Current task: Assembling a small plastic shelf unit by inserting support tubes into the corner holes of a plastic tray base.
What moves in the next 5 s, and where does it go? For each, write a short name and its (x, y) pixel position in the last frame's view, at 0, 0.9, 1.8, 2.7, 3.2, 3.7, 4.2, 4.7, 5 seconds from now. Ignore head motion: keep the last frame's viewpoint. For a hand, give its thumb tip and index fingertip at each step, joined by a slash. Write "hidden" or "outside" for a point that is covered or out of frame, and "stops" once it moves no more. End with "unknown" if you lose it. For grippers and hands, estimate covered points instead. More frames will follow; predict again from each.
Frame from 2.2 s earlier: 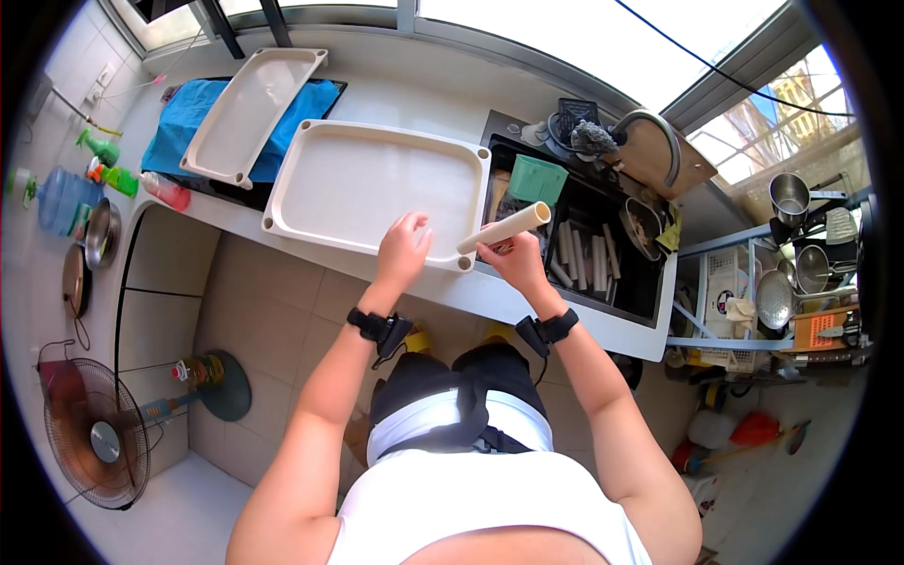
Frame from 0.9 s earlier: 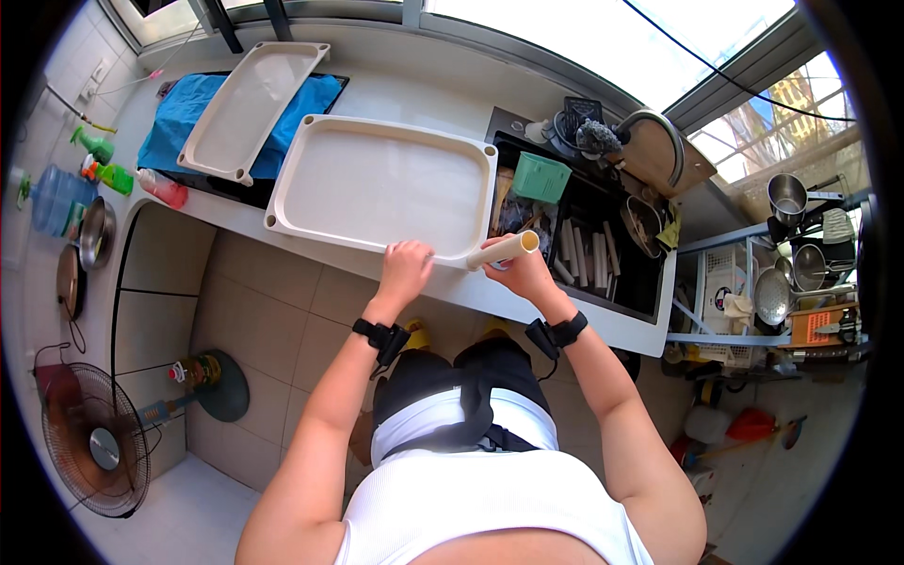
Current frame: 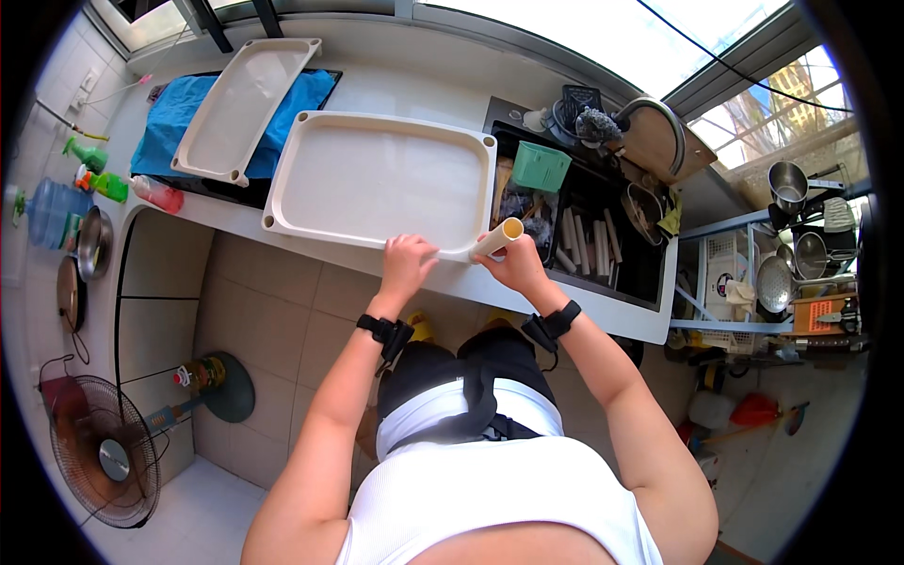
large beige plastic shelf tray: (380, 182) (381, 183) (380, 183) (381, 184) (381, 184) (384, 185) (385, 186) (378, 186) (388, 165)
beige plastic support tube: (496, 239) (494, 241) (494, 240) (489, 243) (486, 243) (477, 251) (513, 243) (538, 274) (549, 288)
left hand: (435, 258)/(436, 248) (433, 259)/(434, 249) (434, 260)/(434, 248) (467, 258)/(460, 250) (462, 262)/(456, 249) (457, 263)/(454, 251) (455, 266)/(457, 231) (365, 232)/(366, 235) (372, 208)/(371, 207)
right hand: (478, 254)/(480, 241) (490, 224)/(499, 225) (481, 250)/(494, 222) (470, 250)/(475, 244) (458, 245)/(471, 249) (457, 244)/(468, 256) (499, 237)/(513, 241) (520, 274)/(528, 277) (529, 285)/(538, 291)

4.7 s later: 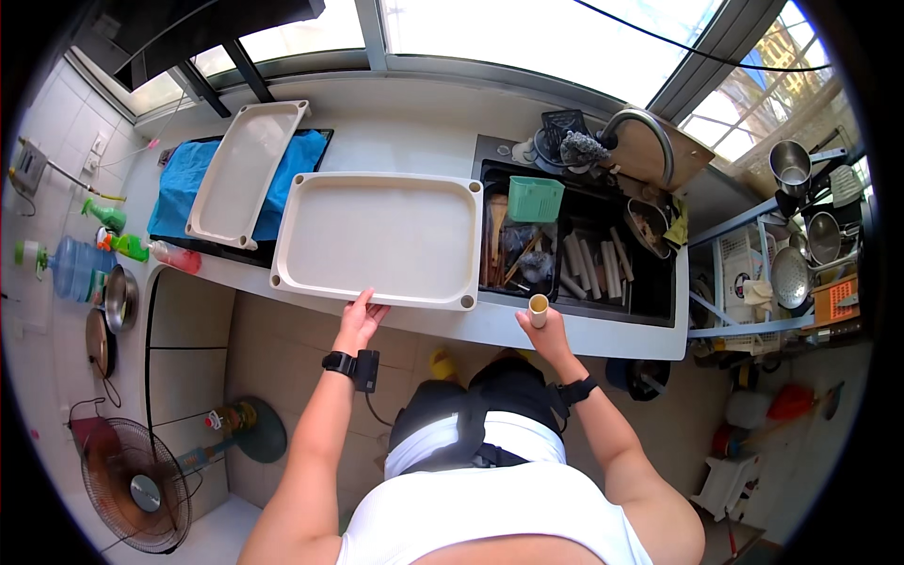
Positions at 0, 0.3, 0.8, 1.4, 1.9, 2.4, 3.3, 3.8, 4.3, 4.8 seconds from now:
large beige plastic shelf tray: (379, 239) (386, 217) (385, 147) (388, 152) (385, 143) (382, 83) (376, 96) (418, 139) (416, 155) (417, 173)
beige plastic support tube: (538, 311) (552, 322) (573, 327) (574, 335) (567, 353) (547, 325) (544, 318) (495, 279) (474, 275) (490, 288)
left hand: (370, 284)/(372, 286) (374, 260)/(375, 259) (360, 180)/(363, 181) (365, 178)/(375, 190) (379, 171)/(385, 172) (337, 124)/(356, 124) (331, 119)/(340, 127) (359, 175)/(379, 172) (365, 210)/(377, 205) (377, 226)/(389, 223)
right hand: (519, 313)/(529, 315) (530, 322)/(541, 327) (552, 326)/(558, 330) (557, 337)/(563, 336) (549, 358)/(557, 357) (535, 337)/(543, 334) (536, 342)/(543, 330) (493, 307)/(498, 283) (475, 303)/(478, 280) (488, 307)/(490, 286)

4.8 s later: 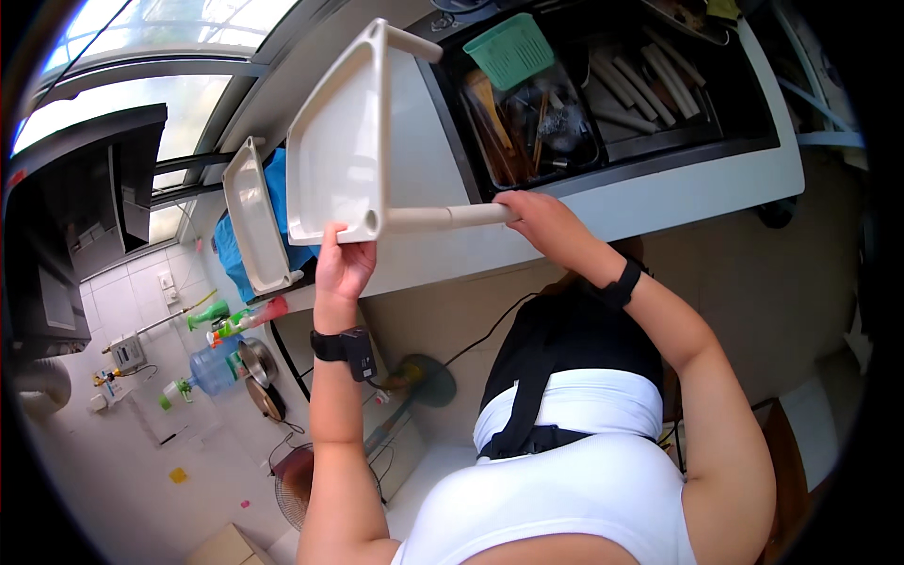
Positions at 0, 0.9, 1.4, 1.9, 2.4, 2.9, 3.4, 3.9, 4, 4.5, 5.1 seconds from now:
large beige plastic shelf tray: (340, 141) (375, 150) (362, 158) (363, 158) (361, 160) (363, 157) (363, 164) (364, 156) (365, 152) (364, 151) (357, 155)
beige plastic support tube: (482, 215) (628, 197) (414, 174) (413, 185) (405, 183) (411, 176) (408, 194) stops
beige plastic support tube: hidden hidden hidden hidden hidden hidden (623, 121) (623, 121) (623, 121) (623, 129) (663, 97)
left hand: (341, 219)/(350, 206) (428, 178)/(443, 169) (418, 173)/(434, 163) (423, 169)/(439, 161) (422, 175)/(439, 165) (420, 175)/(434, 167) (405, 200)/(425, 193) (390, 226)/(411, 226) (393, 225)/(415, 229) (393, 228)/(414, 233) (512, 193)/(514, 186)
right hand: (510, 222)/(498, 198) (625, 196)/(635, 162) (452, 163)/(444, 123) (449, 174)/(441, 153) (445, 174)/(433, 147) (445, 175)/(439, 150) (686, 120)/(684, 102) (638, 71)/(635, 63) (627, 105)/(629, 102) (626, 123)/(629, 125) (688, 119)/(678, 95)

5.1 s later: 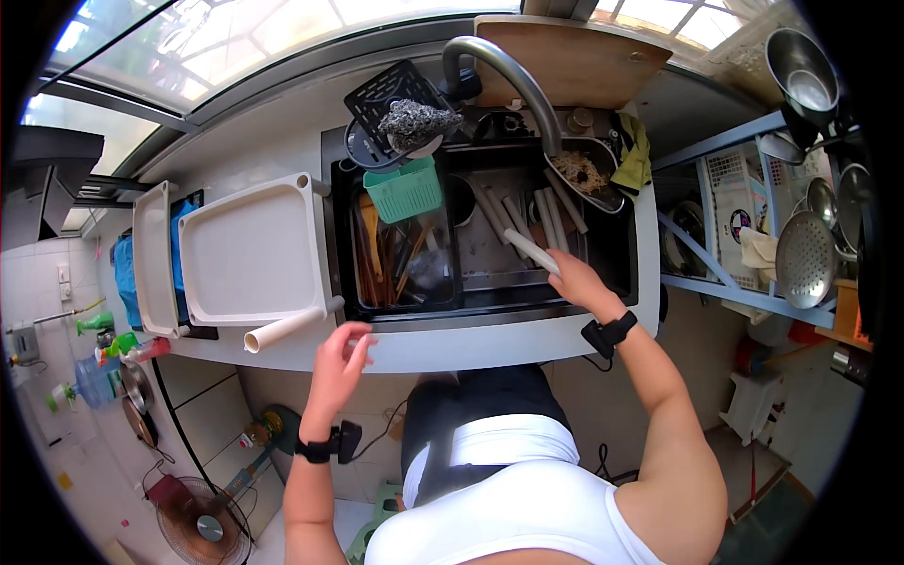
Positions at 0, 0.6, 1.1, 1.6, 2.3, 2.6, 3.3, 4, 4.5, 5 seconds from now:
beige plastic support tube: (533, 251) (530, 235) (530, 213) (532, 200) (533, 212) (510, 199) (517, 209) (518, 193) (520, 189) (522, 181)
left hand: (365, 335)/(369, 327) (462, 143)/(454, 102) (462, 142)/(464, 107) (486, 165)/(482, 124) (492, 203)/(504, 184) (473, 204)/(474, 193) (507, 208)/(504, 193) (524, 201)/(515, 187) (526, 197)/(515, 184) (534, 185)/(517, 177)
right hand: (550, 272)/(549, 248) (545, 259)/(544, 230) (547, 237)/(544, 207) (548, 226)/(545, 199) (548, 228)/(552, 200) (553, 236)/(568, 204) (563, 275)/(570, 251) (572, 291)/(580, 268) (574, 297)/(581, 275) unknown

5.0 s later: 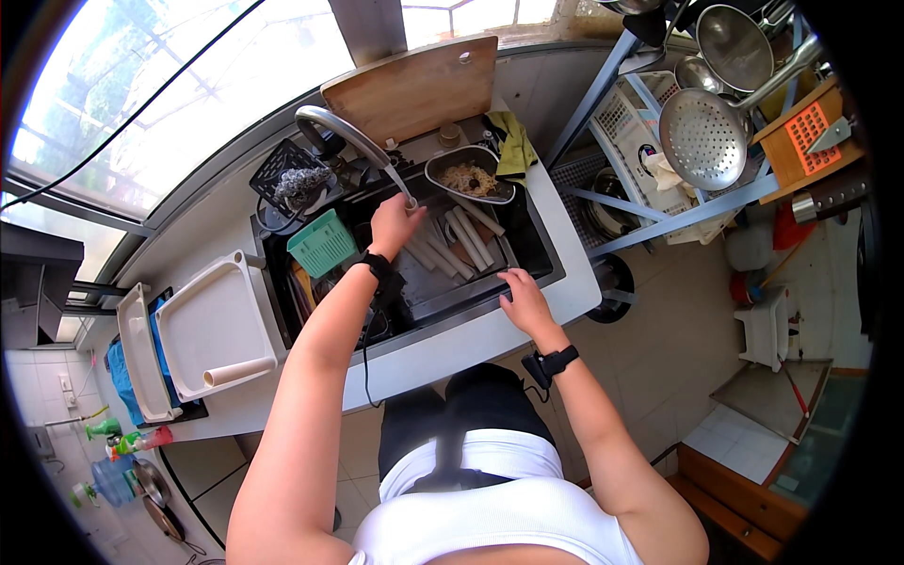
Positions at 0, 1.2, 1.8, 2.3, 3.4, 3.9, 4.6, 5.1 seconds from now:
beige plastic support tube: (411, 206) (428, 221) (392, 309) (384, 308) (263, 398) (291, 399) (357, 349) (343, 338)
left hand: (425, 206)/(409, 205) (399, 225)/(414, 209) (375, 305)/(385, 292) (357, 330)/(351, 309) (255, 408)/(244, 394) (279, 412)/(271, 396) (294, 381)/(288, 369) (325, 385)/(305, 357)

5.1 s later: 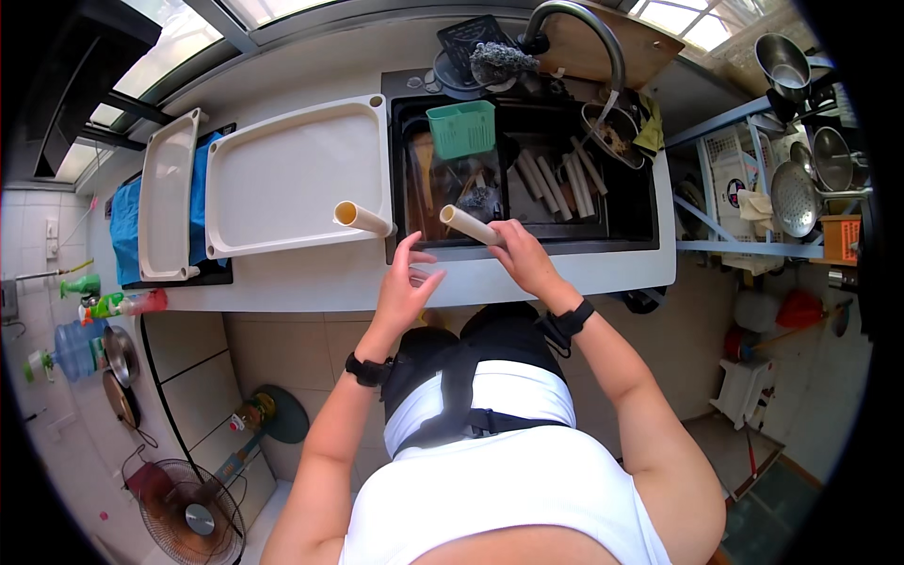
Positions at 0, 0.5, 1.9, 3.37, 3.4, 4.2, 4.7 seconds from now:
beige plastic support tube: (473, 227) (536, 242) (566, 228) (553, 184) (554, 183) (540, 180) (540, 167)
left hand: (440, 271)/(423, 234) (486, 218)/(489, 184) (529, 171)/(550, 144) (543, 195)/(545, 176) (542, 195)/(545, 176) (526, 193)/(527, 175) (520, 188)/(524, 173)
right hand: (494, 246)/(492, 226) (551, 264)/(555, 247) (563, 252)/(568, 247) (557, 378)/(569, 375) (556, 388)/(567, 386) (495, 494)/(504, 516) (551, 439)/(557, 436)

